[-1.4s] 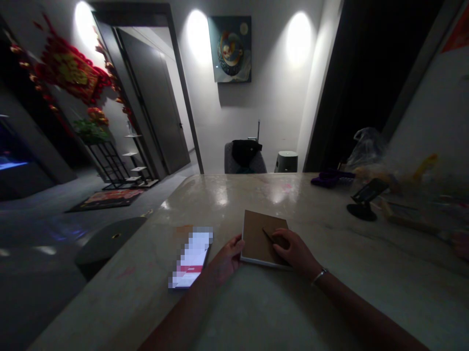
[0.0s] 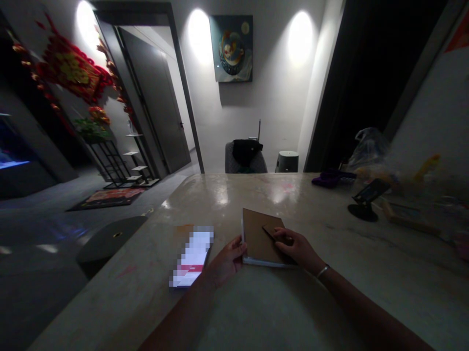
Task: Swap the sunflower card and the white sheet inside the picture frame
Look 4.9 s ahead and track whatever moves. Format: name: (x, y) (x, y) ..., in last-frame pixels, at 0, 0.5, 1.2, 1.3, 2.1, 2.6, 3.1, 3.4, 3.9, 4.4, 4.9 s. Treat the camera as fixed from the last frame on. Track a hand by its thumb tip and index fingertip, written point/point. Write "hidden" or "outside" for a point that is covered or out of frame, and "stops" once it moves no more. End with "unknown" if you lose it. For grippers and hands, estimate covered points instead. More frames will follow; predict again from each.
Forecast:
white picture frame: (266, 241) (264, 243) (264, 247) (264, 246) (262, 252) (261, 260) (260, 258) (263, 251) (262, 250) (257, 251) (256, 252)
brown backing board with stand: (266, 237) (264, 240) (263, 243) (263, 243) (262, 248) (261, 255) (265, 239) (281, 217) (303, 220) stops
sunflower card with white back: hidden hidden hidden hidden hidden hidden (253, 261) (262, 251) (262, 249) (257, 250) (257, 251)
left hand: (248, 246)/(252, 235) (245, 239)/(250, 232) (245, 244)/(237, 225) (245, 243)/(236, 223) (240, 243)/(233, 225) (235, 238)/(232, 223) (234, 236)/(228, 226) (235, 241)/(230, 225) (238, 248)/(238, 233) (229, 246)/(233, 234) (231, 248)/(231, 237)
right hand: (277, 244)/(274, 237) (276, 247)/(273, 240) (276, 248)/(273, 242) (276, 249)/(273, 243) (275, 253)/(276, 249) (276, 257)/(275, 251) (276, 247)/(277, 244) (289, 226)/(288, 223) (302, 225)/(293, 223) unknown

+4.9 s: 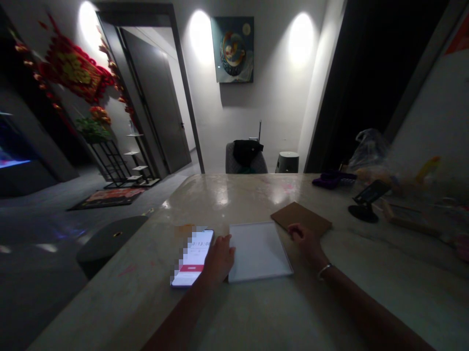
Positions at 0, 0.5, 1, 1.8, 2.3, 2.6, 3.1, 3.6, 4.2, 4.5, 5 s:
sunflower card with white back: (257, 251) (258, 243) (258, 242) (255, 237) (268, 221) (260, 230) (258, 239) (258, 239) (260, 237) (261, 236) (258, 240)
left hand: (232, 247)/(232, 236) (239, 248)/(239, 236) (245, 253)/(240, 240) (251, 255)/(243, 239) (242, 239)/(238, 227) (246, 238)/(236, 223) (232, 236)/(231, 223) (235, 240)/(233, 224) (233, 246)/(236, 229) (233, 246)/(236, 231) (238, 248)/(238, 235)
right hand: (294, 232)/(289, 229) (278, 243)/(274, 232) (275, 247)/(272, 234) (266, 262)/(264, 236) (291, 227)/(278, 227) (274, 240)/(266, 232) (286, 228)/(279, 223) (280, 235)/(278, 231) (286, 236)/(287, 234) (286, 236)/(286, 235) (280, 237)/(278, 236)

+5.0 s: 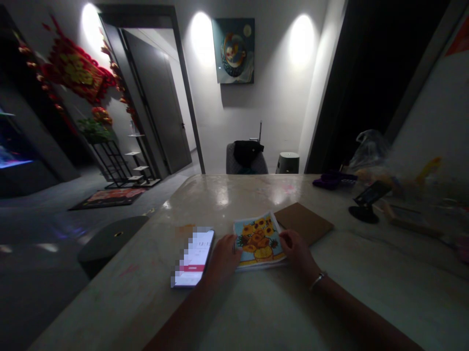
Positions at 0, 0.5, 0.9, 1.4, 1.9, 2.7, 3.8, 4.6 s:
brown backing board with stand: (303, 222) (303, 222) (303, 222) (299, 223) (297, 221) (294, 214) (255, 236) (248, 235)
sunflower card with white back: (259, 241) (259, 242) (259, 243) (257, 243) (257, 243) (258, 242) (253, 253) hidden
left hand: (239, 249)/(239, 236) (240, 251)/(238, 239) (239, 251)/(237, 239) (248, 259)/(235, 236) (248, 276)/(235, 241) (249, 274)/(240, 243) (245, 254)/(241, 235) (233, 240)/(235, 237)
right hand: (281, 238)/(279, 237) (283, 241)/(278, 242) (282, 243)/(279, 243) (311, 225)/(319, 219) (317, 223)/(327, 216) (310, 220)/(314, 220) (279, 245)/(272, 235) (273, 248)/(267, 243)

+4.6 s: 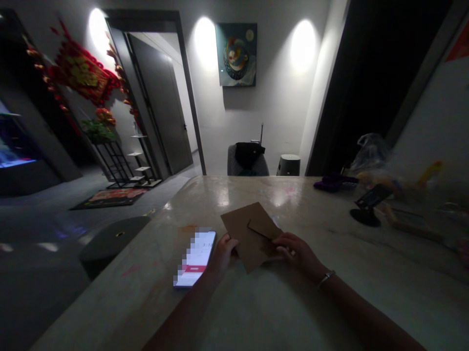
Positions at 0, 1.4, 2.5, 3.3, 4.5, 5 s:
brown backing board with stand: (255, 235) (260, 238) (262, 241) (263, 241) (263, 246) (263, 245)
left hand: (239, 240)/(241, 237) (234, 248)/(242, 239) (234, 249)/(240, 240) (235, 250)/(240, 240) (249, 262)/(242, 239) (246, 252)/(242, 234)
right hand: (278, 248)/(273, 244) (280, 243)/(277, 231) (282, 239)/(280, 229) (283, 237)/(279, 229) (289, 255)/(277, 240) (282, 241)/(277, 239)

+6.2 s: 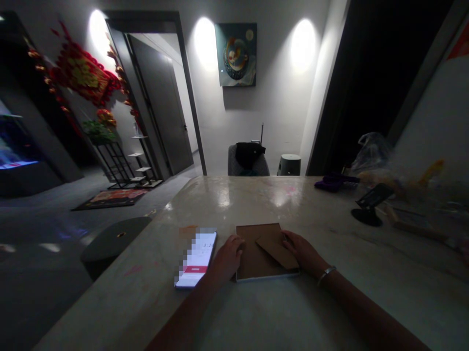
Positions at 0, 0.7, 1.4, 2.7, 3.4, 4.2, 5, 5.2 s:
white picture frame: (265, 252) (266, 253) (266, 253) (268, 253) (265, 253) (277, 235) (269, 252) (270, 254)
sunflower card with white back: hidden hidden hidden hidden hidden (276, 235) (268, 251) (269, 253)
left hand: (239, 251)/(246, 243) (240, 252)/(246, 245) (245, 240)/(243, 244) (232, 248)/(244, 225) (240, 245)/(240, 229) (248, 245)/(247, 235) (244, 256)/(244, 240) (248, 251)/(246, 244)
right hand: (284, 242)/(280, 232) (287, 244)/(283, 234) (287, 235)/(289, 244) (295, 243)/(287, 221) (280, 261)/(270, 240) (283, 244)/(272, 239) (292, 246)/(293, 255) (293, 240)/(301, 251)

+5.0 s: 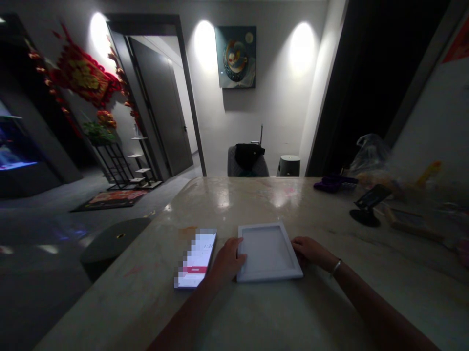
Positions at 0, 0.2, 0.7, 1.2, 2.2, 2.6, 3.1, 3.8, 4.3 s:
white picture frame: (267, 252) (268, 254) (269, 254) (269, 254) (267, 249) (267, 225) (268, 235) (262, 241) (257, 241)
brown backing board with stand: hidden hidden hidden hidden hidden (251, 238) (267, 232) (261, 238) (257, 239)
sunflower card with white back: (266, 251) (267, 253) (268, 253) (268, 253) (266, 247) (267, 224) hidden hidden hidden
left hand: (243, 255)/(243, 240) (246, 251)/(245, 244) (238, 233)/(242, 255) (239, 234)/(243, 256) (238, 235)/(242, 241) (237, 234)/(238, 234) (241, 237)/(238, 232) (241, 241)/(240, 233) (239, 236)/(244, 235)
right hand: (290, 245)/(290, 254) (290, 239)/(297, 251) (301, 228)/(293, 252) (291, 234)/(287, 254) (267, 278)/(265, 271) (278, 245)/(277, 245) (287, 232)/(281, 233) (283, 245)/(281, 243) (274, 250)/(273, 241)

